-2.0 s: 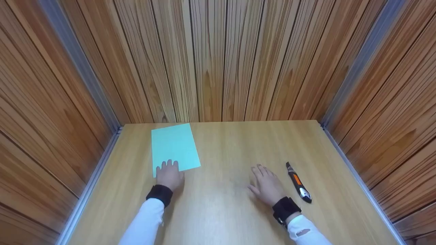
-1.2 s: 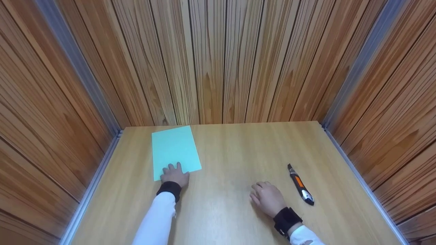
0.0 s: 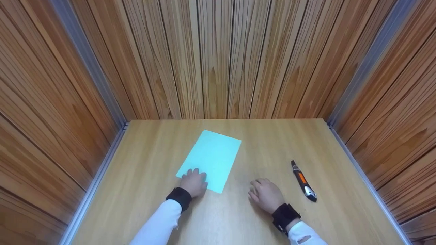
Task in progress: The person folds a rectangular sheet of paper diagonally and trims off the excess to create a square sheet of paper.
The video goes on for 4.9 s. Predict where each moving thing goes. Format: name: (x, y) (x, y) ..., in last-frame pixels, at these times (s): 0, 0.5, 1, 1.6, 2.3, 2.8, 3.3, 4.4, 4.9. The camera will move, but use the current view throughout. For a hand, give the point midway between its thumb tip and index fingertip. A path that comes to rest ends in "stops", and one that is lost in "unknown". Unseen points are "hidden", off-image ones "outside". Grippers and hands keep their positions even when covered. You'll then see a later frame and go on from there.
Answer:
light green sheet of paper: (211, 159) (227, 171) (230, 179) (230, 178) (224, 183) (223, 187) (223, 187) (219, 178) (218, 179)
left hand: (209, 181) (215, 190) (216, 194) (226, 184) (224, 185) (221, 188) (221, 188) (215, 197) (212, 194)
right hand: (254, 188) (249, 184) (244, 185) (239, 188) (235, 199) (238, 202) (237, 202) (235, 194) (241, 195)

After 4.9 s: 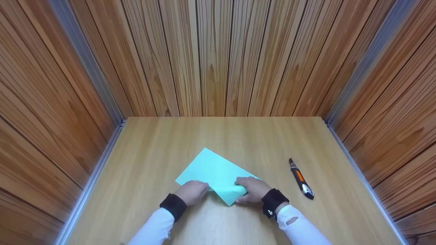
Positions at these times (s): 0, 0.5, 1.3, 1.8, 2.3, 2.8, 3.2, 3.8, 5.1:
left hand: (210, 192) (210, 192) (210, 186) (219, 175) (223, 181) stops
right hand: (239, 193) (249, 186) (251, 180) (252, 179) (250, 180) (252, 181) (257, 184) (254, 184) (252, 188)

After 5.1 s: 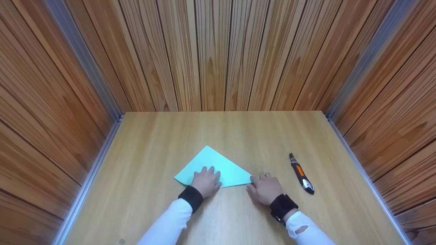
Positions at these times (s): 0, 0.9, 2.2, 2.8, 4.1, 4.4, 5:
left hand: (224, 178) (224, 178) (221, 189) (225, 193) (222, 196) (221, 191) (224, 178)
right hand: (252, 183) (229, 176) stops

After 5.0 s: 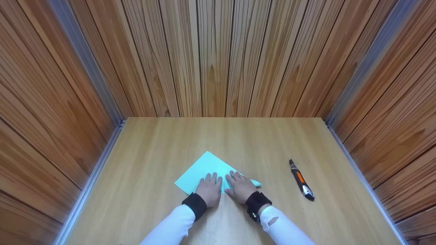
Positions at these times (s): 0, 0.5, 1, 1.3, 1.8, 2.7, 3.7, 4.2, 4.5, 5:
left hand: (224, 184) (224, 184) (224, 184) (224, 183) (224, 184) (223, 184) (219, 190) (219, 194) (220, 193) (223, 182)
right hand: (229, 183) (229, 188) (236, 196) (237, 196) (241, 196) (248, 197) (252, 198) (251, 198) (252, 202) (247, 217)

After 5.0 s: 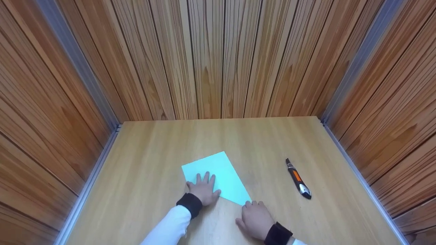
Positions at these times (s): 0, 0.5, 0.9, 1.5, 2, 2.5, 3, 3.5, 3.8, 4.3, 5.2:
light green sheet of paper: (217, 176) (226, 184) (229, 187) (228, 187) (228, 186) (228, 186) (228, 185) (233, 175) (232, 174) (237, 178) (241, 187)
left hand: (221, 184) (230, 191) (232, 192) (232, 193) (231, 193) (232, 193) (231, 191) (207, 164) (213, 167) (217, 171) (215, 171)
right hand: (245, 218) (245, 218) (246, 186) (244, 179) (242, 180) (245, 171) (244, 180) (251, 174) (251, 172) stops

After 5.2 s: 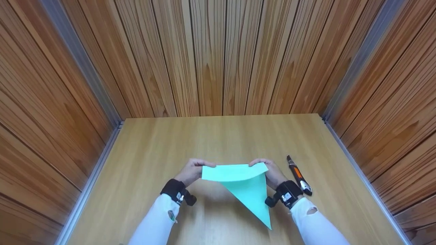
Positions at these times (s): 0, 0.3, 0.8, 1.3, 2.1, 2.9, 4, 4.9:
light green sheet of paper: (242, 183) (242, 185) (240, 186) (240, 187) (241, 188) (239, 186) (234, 188) (232, 190)
left hand: (217, 167) (215, 166) (217, 167) (221, 170) (232, 174) (233, 172) (217, 175) (210, 173)
right hand: (253, 165) (256, 165) (252, 168) (250, 171) (245, 172) (238, 171) (243, 172) (248, 173)

